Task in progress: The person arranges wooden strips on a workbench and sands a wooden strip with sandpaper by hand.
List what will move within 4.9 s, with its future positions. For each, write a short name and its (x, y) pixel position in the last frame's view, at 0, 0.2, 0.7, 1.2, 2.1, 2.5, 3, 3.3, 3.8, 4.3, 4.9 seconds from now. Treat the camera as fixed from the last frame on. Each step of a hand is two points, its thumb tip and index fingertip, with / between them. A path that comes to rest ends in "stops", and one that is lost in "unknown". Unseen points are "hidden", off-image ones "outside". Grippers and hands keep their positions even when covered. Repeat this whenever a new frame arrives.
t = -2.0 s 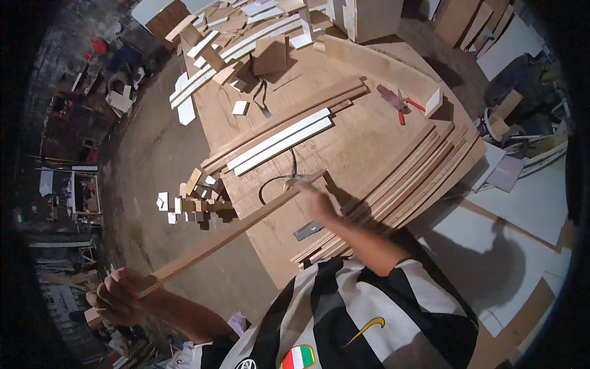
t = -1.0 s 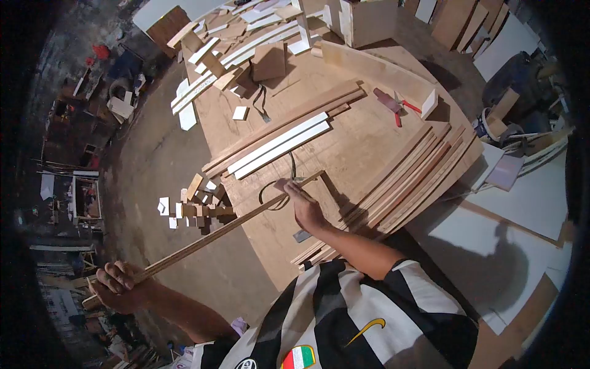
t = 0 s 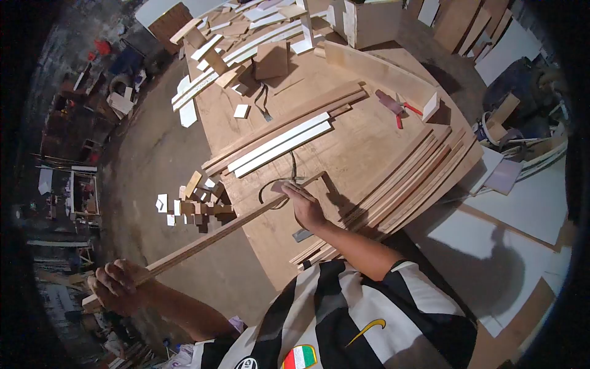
long wooden strip: (214, 236) (213, 241) (216, 228) (218, 233) (226, 239) (227, 241) (225, 242) (226, 242) (226, 246) (225, 241) (221, 243)
small piece of sandpaper: (278, 186) (309, 174) (302, 178) (313, 169) (308, 176) (318, 169) (303, 182) (305, 181) (315, 174) stops
left hand: (94, 282)/(107, 286) (98, 285)/(108, 284) (94, 295)/(105, 289) (99, 308)/(107, 293) (108, 329)/(118, 314) (112, 336)/(121, 319) (111, 334)/(123, 320) (111, 336)/(125, 321) (117, 338)/(127, 325) (113, 330)/(123, 320) (118, 333)/(120, 317)
right hand: (294, 196)/(286, 188) (317, 182)/(309, 175) (314, 185)/(304, 177) (321, 183)/(313, 173) (324, 184)/(311, 177) (328, 179)/(316, 172) (321, 186)/(307, 179) (322, 185)/(310, 179) (327, 181)/(309, 175) stops

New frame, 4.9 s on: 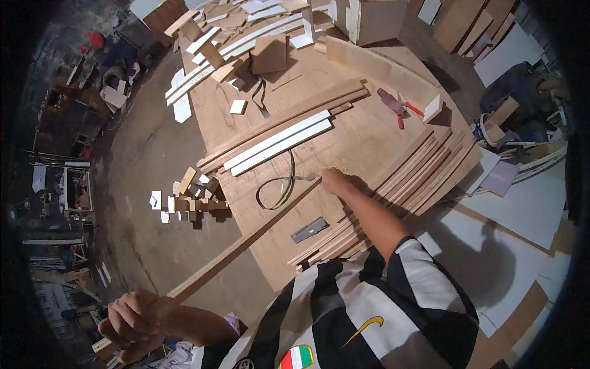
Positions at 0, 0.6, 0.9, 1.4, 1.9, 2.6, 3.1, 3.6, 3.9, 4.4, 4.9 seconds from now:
long wooden strip: (225, 257) (221, 264) (225, 266) (222, 272) (224, 269) (222, 269) (222, 271) (221, 267) (219, 268) (222, 266) (219, 262)
small piece of sandpaper: (315, 176) (315, 173) (318, 172) (301, 187) (306, 180) (290, 193) (278, 201) (282, 196) (288, 191) (284, 195) (301, 181)
left hand: (127, 358)/(126, 341) (136, 364)/(134, 346) (141, 368)/(138, 349) outside/(139, 348) outside/(139, 351) (125, 361)/(132, 345) (125, 360)/(134, 346) (118, 351)/(128, 339) (116, 349)/(128, 338) (114, 349)/(127, 339) (106, 338)/(118, 332)
right hand: (322, 179)/(311, 175) (324, 176)/(319, 175) (328, 176)/(327, 175) (320, 191)/(305, 187) (323, 187)/(307, 181) (308, 202)/(295, 193) (299, 205)/(288, 196) (306, 203)/(293, 191) (307, 198)/(296, 188) (304, 198)/(292, 191) (315, 188)/(303, 180)

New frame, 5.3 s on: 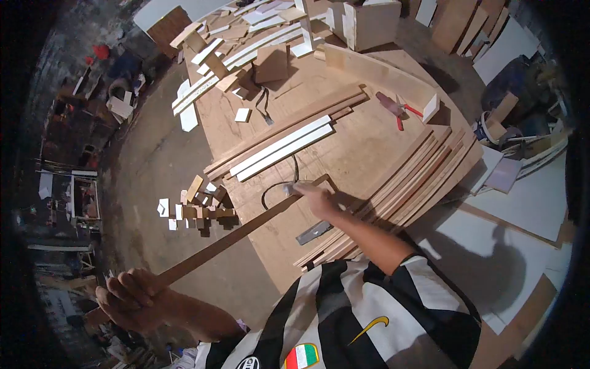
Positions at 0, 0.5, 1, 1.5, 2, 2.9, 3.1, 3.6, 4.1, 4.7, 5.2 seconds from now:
small piece of sandpaper: (289, 189) (306, 180) (281, 198) (306, 182) (275, 200) (301, 182) (315, 175) (294, 188) (314, 175) (307, 179) (280, 191)
left hand: (104, 308)/(114, 303) (105, 313)/(121, 313) (108, 315)/(121, 313) (104, 301)/(116, 295) (102, 328)/(119, 301) (100, 327)/(119, 301) (100, 324)/(119, 297) (106, 319)/(119, 298) (96, 314)/(121, 299) (101, 313)/(116, 292) (103, 316)/(111, 292)
right hand: (310, 191)/(299, 185) (316, 185)/(306, 179) (303, 198)/(292, 191) (314, 186)/(306, 182) (298, 198)/(280, 196) (311, 188)/(304, 182) (320, 179)/(313, 176) (309, 197)/(305, 186) (330, 181)/(319, 172) (319, 182)/(313, 177) (303, 193)/(294, 185)

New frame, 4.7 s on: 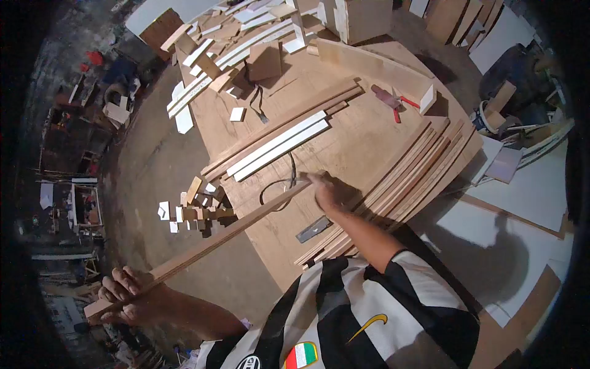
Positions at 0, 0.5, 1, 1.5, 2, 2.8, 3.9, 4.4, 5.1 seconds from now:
long wooden strip: (217, 240) (214, 243) (212, 248) (208, 250) (207, 254) (206, 257) (207, 263) stops
small piece of sandpaper: (304, 177) (278, 191) (295, 181) (272, 196) (274, 192) (275, 195) (299, 183) (267, 208) (275, 198)
left hand: (104, 319)/(117, 297) (105, 321)/(111, 298) (111, 328)/(112, 300) (110, 327)/(110, 299) (110, 329)/(110, 302) (109, 330)/(121, 310) (117, 342)/(128, 319) stops
right hand: (317, 180)/(311, 175) (300, 192)/(290, 184) (301, 192)/(293, 182) (297, 203)/(284, 193) (295, 197)/(282, 188) (298, 202)/(289, 190) (312, 192)/(303, 185) (296, 209)/(283, 201) (297, 211)/(285, 194)

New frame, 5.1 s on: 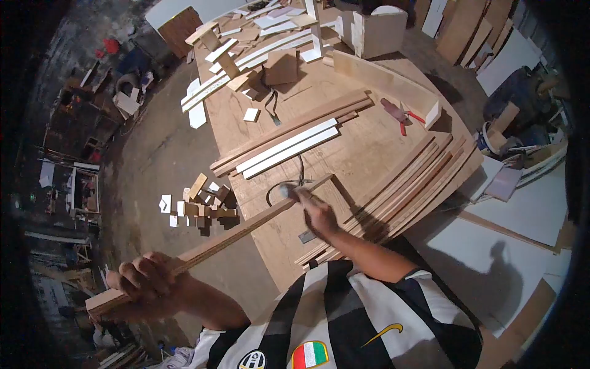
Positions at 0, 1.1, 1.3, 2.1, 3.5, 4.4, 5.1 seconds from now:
long wooden strip: (221, 242) (220, 240) (218, 237) (218, 241) (218, 234) (219, 230) (223, 229)
small piece of sandpaper: (287, 190) (281, 193) (288, 189) (265, 198) (279, 191) (288, 184) (299, 184)
left hand: (110, 316)/(133, 292) (110, 313)/(129, 288) (109, 309)/(128, 283) (111, 311)/(126, 282) (106, 301)/(123, 273) (107, 299)/(121, 271) (103, 296)/(123, 275)
right hand: (307, 205)/(297, 187) (306, 199)/(294, 187) (307, 197)/(298, 186) (292, 210)/(280, 196) (300, 198)/(292, 188) (310, 191)/(301, 180) (322, 183)/(309, 176)

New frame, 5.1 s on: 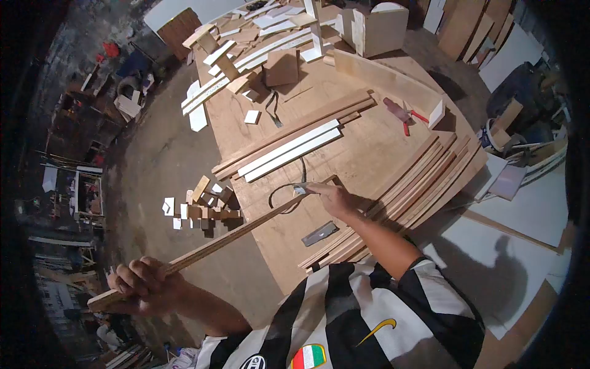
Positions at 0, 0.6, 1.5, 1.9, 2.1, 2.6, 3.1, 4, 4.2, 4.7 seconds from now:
long wooden strip: (222, 241) (225, 234) (227, 238) (222, 242) (218, 251) (221, 247) (224, 230) (229, 220) stops
small piece of sandpaper: (301, 188) (291, 189) (305, 178) (280, 191) (298, 186) (274, 199) (322, 173) (324, 169) (311, 176) (319, 173)
left hand: (108, 309)/(126, 289) (105, 305)/(124, 286) (114, 305)/(125, 282) (115, 307)/(125, 286) (120, 314)/(130, 293) (119, 310)/(128, 289) (109, 290)/(120, 275) (106, 277)/(117, 263) (107, 280)/(118, 266) (111, 283)/(121, 270)
right hand: (324, 187)/(311, 181) (311, 196)/(303, 186) (314, 190)/(307, 181) (301, 202)/(291, 191) (312, 195)/(303, 186) (301, 205)/(289, 194) (325, 184)/(322, 178) (334, 174)/(323, 168) (329, 178)/(320, 172) (329, 176)/(321, 172)

